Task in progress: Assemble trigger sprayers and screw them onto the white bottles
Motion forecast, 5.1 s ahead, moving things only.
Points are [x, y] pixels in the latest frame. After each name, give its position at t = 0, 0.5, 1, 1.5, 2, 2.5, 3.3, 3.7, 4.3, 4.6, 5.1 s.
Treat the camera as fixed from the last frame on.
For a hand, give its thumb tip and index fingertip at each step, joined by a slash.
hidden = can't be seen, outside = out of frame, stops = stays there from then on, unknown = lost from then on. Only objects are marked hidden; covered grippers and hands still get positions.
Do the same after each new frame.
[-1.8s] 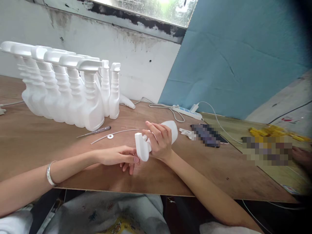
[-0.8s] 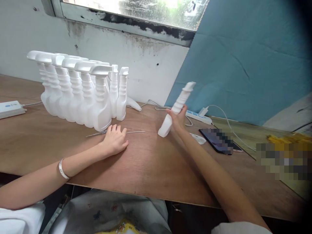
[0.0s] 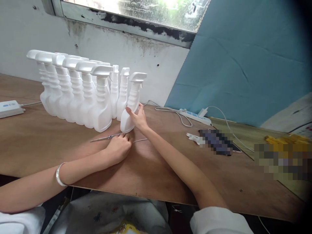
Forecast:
white spray bottle with trigger fitted: [132, 104] [115, 104] stops
white trigger sprayer head: [195, 138] [195, 138] [195, 138] [195, 138] [194, 135] [171, 135] [150, 142] [151, 146] [149, 152] [148, 152] [143, 153]
small white ring gasket: hidden hidden hidden hidden hidden [139, 141] [142, 146] [144, 146] [144, 151] stops
left hand: [128, 144]/[129, 144] [131, 146]/[130, 143] [128, 144]/[134, 145] [125, 142]/[130, 144] [130, 142]/[132, 143] [140, 141]/[139, 143] [143, 144]/[142, 145] [145, 145]/[143, 145] [143, 150]/[142, 148] [142, 153]/[141, 151] [144, 156]/[142, 152]
right hand: [127, 108]/[137, 103] [110, 109]/[119, 102] [126, 110]/[131, 105] [174, 123]/[176, 116] [191, 137]/[193, 131] [167, 141]/[167, 132] [152, 151]/[144, 139] [145, 150]/[145, 143] [141, 156]/[141, 148] [143, 156]/[144, 145] [147, 157]/[145, 151]

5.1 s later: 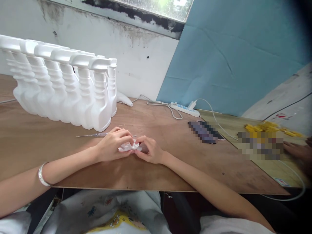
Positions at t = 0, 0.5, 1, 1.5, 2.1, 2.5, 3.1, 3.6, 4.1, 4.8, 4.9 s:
white trigger sprayer head: [130, 147] [131, 147] [131, 147] [134, 148] [133, 150] stops
thin translucent dip tube: [122, 140] [122, 140] [122, 140] [122, 140] [122, 140] [122, 140] [122, 140] [112, 152] [126, 133] [176, 116] [175, 119]
left hand: [134, 150]/[132, 146] [134, 150]/[133, 147] [133, 150]/[132, 150] [132, 150]/[134, 151] [134, 152]/[133, 149] [133, 151]/[135, 147] [132, 155]/[134, 153] [131, 154]/[134, 152] [132, 154]/[135, 150] stops
right hand: [137, 151]/[136, 145] [137, 151]/[136, 148] [136, 153]/[136, 149] [136, 154]/[137, 152] [135, 155]/[137, 145] [135, 154]/[137, 144] [141, 137]/[139, 132] [142, 139]/[136, 138] [151, 127]/[147, 127] [145, 130]/[148, 131] [139, 137]/[143, 136]

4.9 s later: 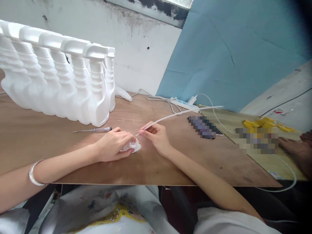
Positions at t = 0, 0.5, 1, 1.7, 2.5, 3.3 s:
thin translucent dip tube: [178, 113] [159, 113] [157, 111] [157, 114] [160, 103] [169, 105]
right hand: [139, 132]/[143, 131] [137, 136]/[141, 136] [137, 135]/[140, 136] [136, 137]/[139, 136] [134, 140]/[136, 140] [134, 142]/[137, 146]

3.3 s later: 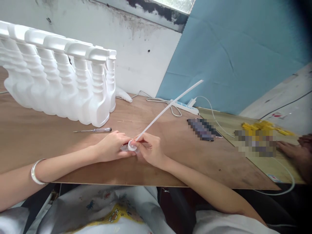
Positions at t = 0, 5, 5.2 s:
thin translucent dip tube: [168, 107] [159, 101] [158, 101]
right hand: [133, 142]/[136, 146] [129, 150]/[132, 144] [129, 149]/[132, 144]

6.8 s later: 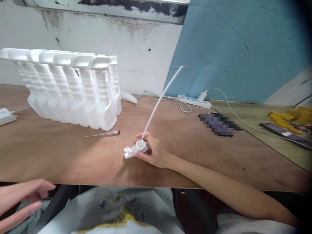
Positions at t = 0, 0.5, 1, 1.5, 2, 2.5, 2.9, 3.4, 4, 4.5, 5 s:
white trigger sprayer head: [136, 150] [137, 151] [139, 150] [138, 149] [138, 147] [137, 147] [137, 144] [126, 133] [125, 135] [126, 136] [129, 136]
thin translucent dip tube: [160, 99] [160, 101] [187, 121] [165, 101] [163, 103] [153, 107] [152, 100] [156, 121] [153, 124] [150, 128] hidden
white plastic bottle with ribbed neck: [128, 97] [128, 97] [128, 97] [127, 97] [133, 99] [175, 87] [190, 97] [196, 105] [189, 113] [188, 105] [167, 115]
right hand: [136, 154]/[138, 140] [142, 145]/[141, 147] [154, 125]/[149, 120] [131, 103]/[135, 95] [143, 106]/[148, 101] [168, 102]/[170, 102] [168, 106]/[172, 105] [175, 114]/[176, 115] [183, 110]/[180, 113] [175, 112]/[176, 113] [151, 130]/[148, 124]

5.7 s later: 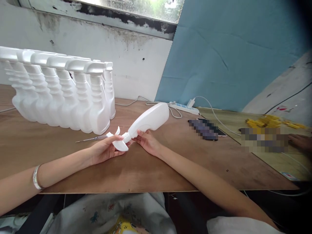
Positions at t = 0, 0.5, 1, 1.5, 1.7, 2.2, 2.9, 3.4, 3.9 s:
white trigger sprayer head: [118, 141] [118, 144] [119, 143] [113, 139] [113, 138] [111, 138] [113, 140] [111, 138] [110, 138]
white plastic bottle with ribbed neck: [150, 120] [149, 119] [146, 120] [155, 123] [154, 122] [143, 116] [148, 126] [150, 125] [150, 125]
left hand: [124, 138]/[128, 137] [127, 142]/[131, 145] [124, 148]/[124, 145] [124, 136]/[128, 137] [123, 136]/[127, 138] [121, 133]/[125, 136] [123, 136]/[125, 140] [121, 134]/[124, 137] [121, 133]/[126, 136]
right hand: [138, 131]/[136, 128] [136, 133]/[134, 131] [136, 135]/[132, 135] [134, 139]/[132, 137] [134, 138]/[131, 138] [159, 117]/[154, 117] [170, 115]/[160, 119] [165, 124]/[164, 117] [163, 126]/[165, 114]

